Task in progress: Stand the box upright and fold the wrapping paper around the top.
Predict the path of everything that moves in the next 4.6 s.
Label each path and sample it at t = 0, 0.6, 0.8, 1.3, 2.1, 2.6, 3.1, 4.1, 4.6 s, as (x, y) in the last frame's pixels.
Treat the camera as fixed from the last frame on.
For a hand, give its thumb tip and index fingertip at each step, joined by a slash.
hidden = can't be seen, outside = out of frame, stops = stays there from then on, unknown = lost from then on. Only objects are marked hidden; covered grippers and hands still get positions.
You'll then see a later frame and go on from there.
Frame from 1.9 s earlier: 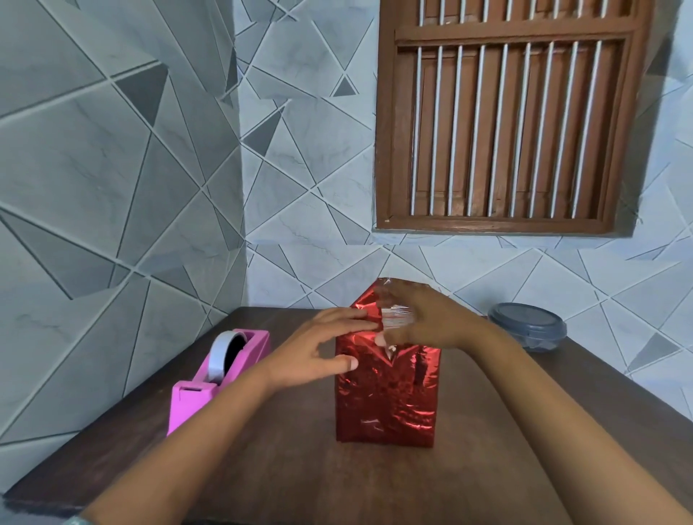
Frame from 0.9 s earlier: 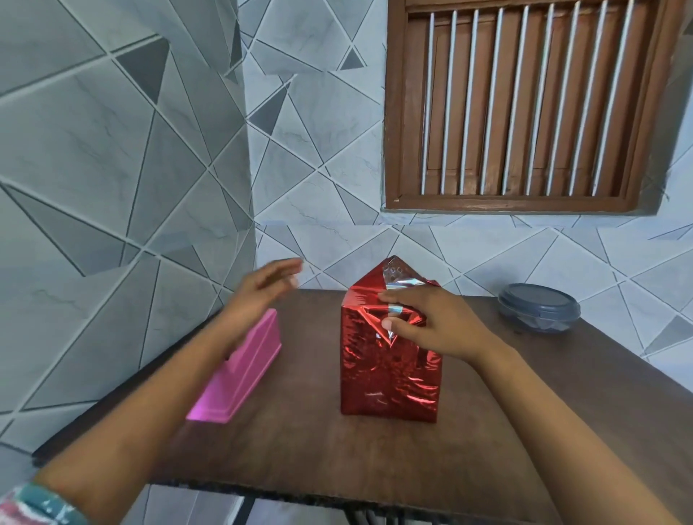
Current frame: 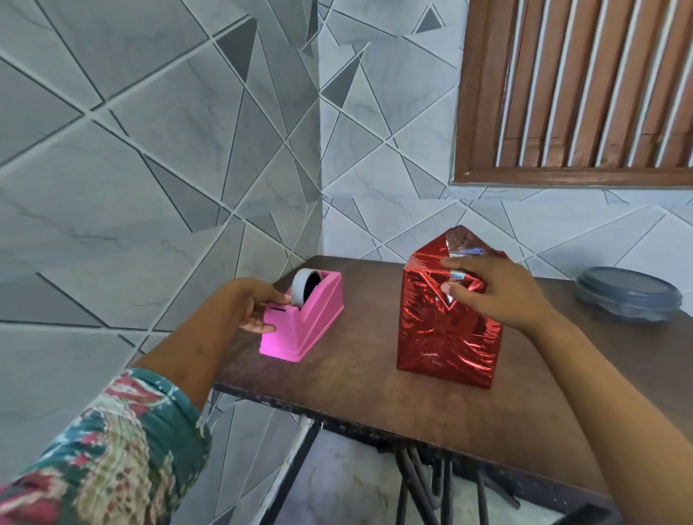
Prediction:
strip of clear tape: hidden hidden hidden (276, 312) (303, 254) (440, 232) (446, 249) hidden hidden
left hand: (292, 309)/(281, 318) (289, 282)/(287, 289) (280, 288)/(282, 292) (275, 322)/(268, 326) (308, 264)/(308, 263) (443, 249)/(449, 218) (447, 260)/(456, 236) (448, 266)/(418, 248) (424, 257)/(412, 233)
right hand: (444, 285)/(438, 261) (444, 283)/(437, 259) (444, 283)/(438, 260) (445, 282)/(437, 258) (444, 285)/(439, 260) (440, 286)/(445, 267) (443, 285)/(447, 275) (443, 288)/(465, 272) (452, 274)/(477, 281)

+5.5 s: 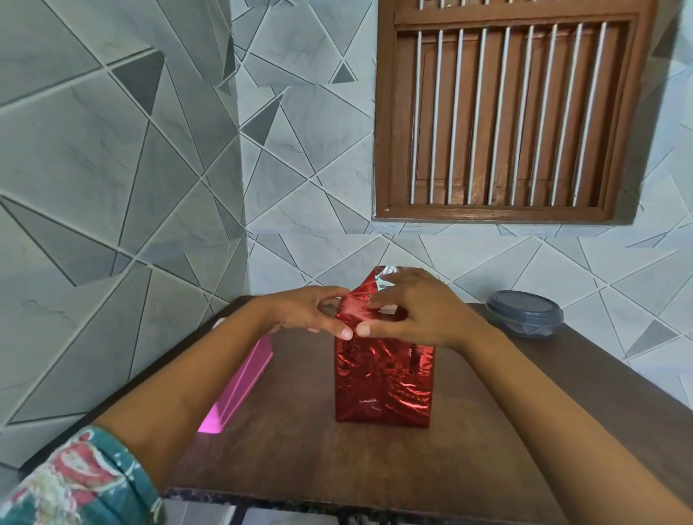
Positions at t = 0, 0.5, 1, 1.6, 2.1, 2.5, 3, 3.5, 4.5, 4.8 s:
left hand: (352, 339)/(360, 297) (365, 296)/(363, 271) (396, 312)/(387, 299) (362, 327)/(364, 290) (356, 334)/(363, 298) (349, 336)/(362, 301) (396, 268)/(406, 250) (373, 238)/(382, 239) (236, 311)/(241, 306) (196, 352)/(193, 364)
right hand: (359, 327)/(364, 314) (426, 324)/(439, 293) (412, 307)/(421, 269) (442, 265)/(441, 253) (420, 331)/(421, 294) (412, 330)/(410, 300) (406, 335)/(407, 306) (408, 335)/(410, 294) (408, 341)/(400, 307) (407, 342)/(402, 305)

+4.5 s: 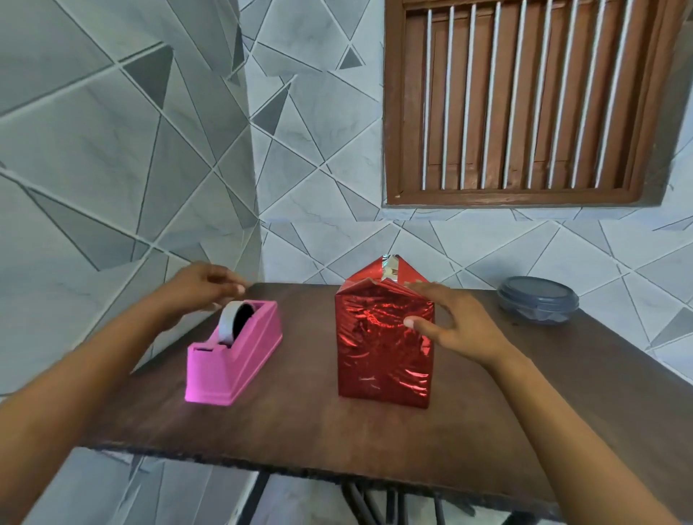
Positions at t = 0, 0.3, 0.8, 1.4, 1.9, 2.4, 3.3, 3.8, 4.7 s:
strip of clear tape: hidden hidden hidden hidden (189, 367) (355, 252) (400, 278) hidden hidden
left hand: (243, 293)/(248, 288) (208, 331)/(205, 342) (227, 344)/(212, 360) (205, 345)/(209, 345) (189, 368)/(187, 382) (353, 256)/(367, 247) (401, 287)/(412, 267) (375, 282)/(364, 255) (398, 277)/(382, 240)

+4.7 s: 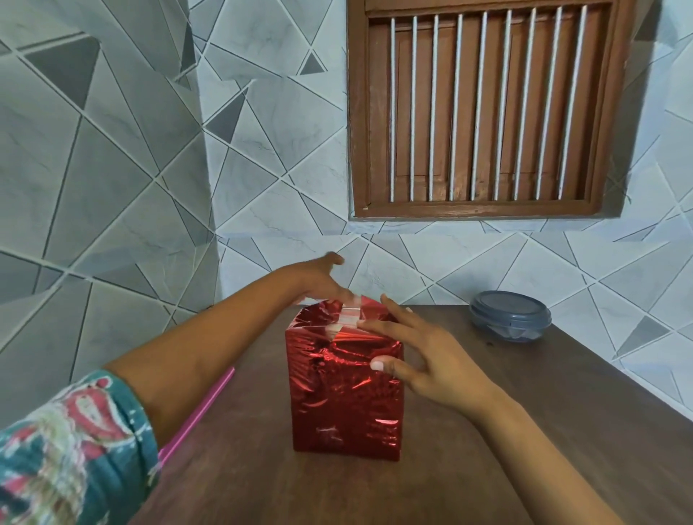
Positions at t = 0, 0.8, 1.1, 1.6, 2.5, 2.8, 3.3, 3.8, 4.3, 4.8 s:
left hand: (361, 303)/(343, 260) (316, 331)/(321, 321) (322, 309)/(324, 316) (316, 273)/(319, 275) (307, 317)/(308, 318) (312, 306)/(313, 311) (315, 308)/(314, 308) (318, 314)/(318, 300) (316, 317)/(304, 309) (315, 320)/(301, 310)
right hand: (369, 361)/(357, 320) (360, 330)/(368, 323) (364, 313)/(377, 327) (368, 277)/(367, 285) (369, 319)/(378, 321) (367, 306)/(376, 312) (369, 314)/(383, 309) (365, 315)/(395, 299) (369, 312)/(392, 298) (370, 316)/(339, 318)

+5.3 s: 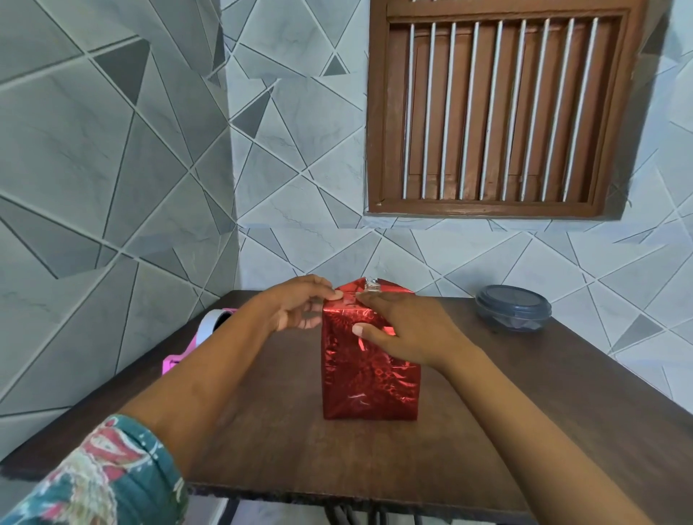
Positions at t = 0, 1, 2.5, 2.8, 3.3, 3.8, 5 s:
strip of clear tape: hidden hidden (307, 266) (344, 263) (348, 283) hidden hidden
left hand: (343, 298)/(335, 290) (200, 353)/(187, 367) (307, 276)/(316, 259) (345, 278)/(352, 251) (349, 294)/(354, 271) (345, 297)/(332, 303) (357, 285)/(371, 292)
right hand: (355, 325)/(352, 289) (357, 330)/(351, 294) (358, 329)/(352, 294) (358, 329)/(352, 296) (359, 328)/(358, 311) (357, 327)/(353, 296) (358, 324)/(370, 272)

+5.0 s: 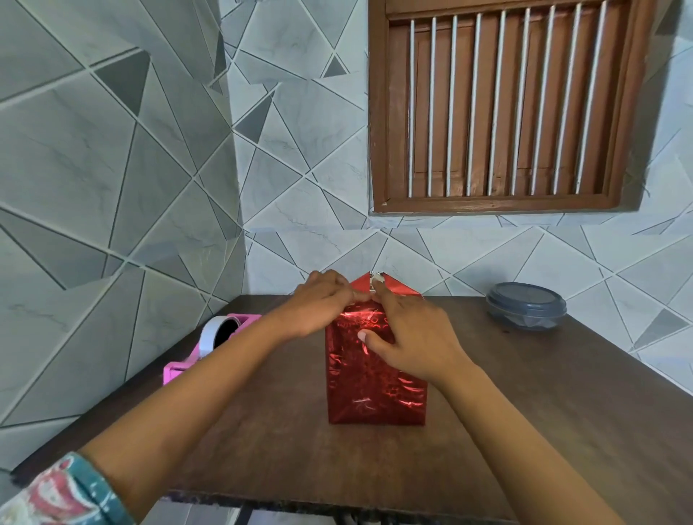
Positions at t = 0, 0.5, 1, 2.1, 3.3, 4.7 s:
strip of clear tape: hidden hidden hidden hidden (177, 370) (394, 284)
left hand: (358, 288)/(373, 294) (326, 262)/(337, 259) (365, 311)/(333, 262) (184, 348)/(178, 361) (171, 379)/(168, 388) (397, 298)/(390, 264)
right hand: (359, 328)/(372, 273) (362, 332)/(365, 274) (399, 293)/(425, 291) (395, 300)/(405, 304) (399, 297)/(407, 302) (408, 294)/(396, 307)

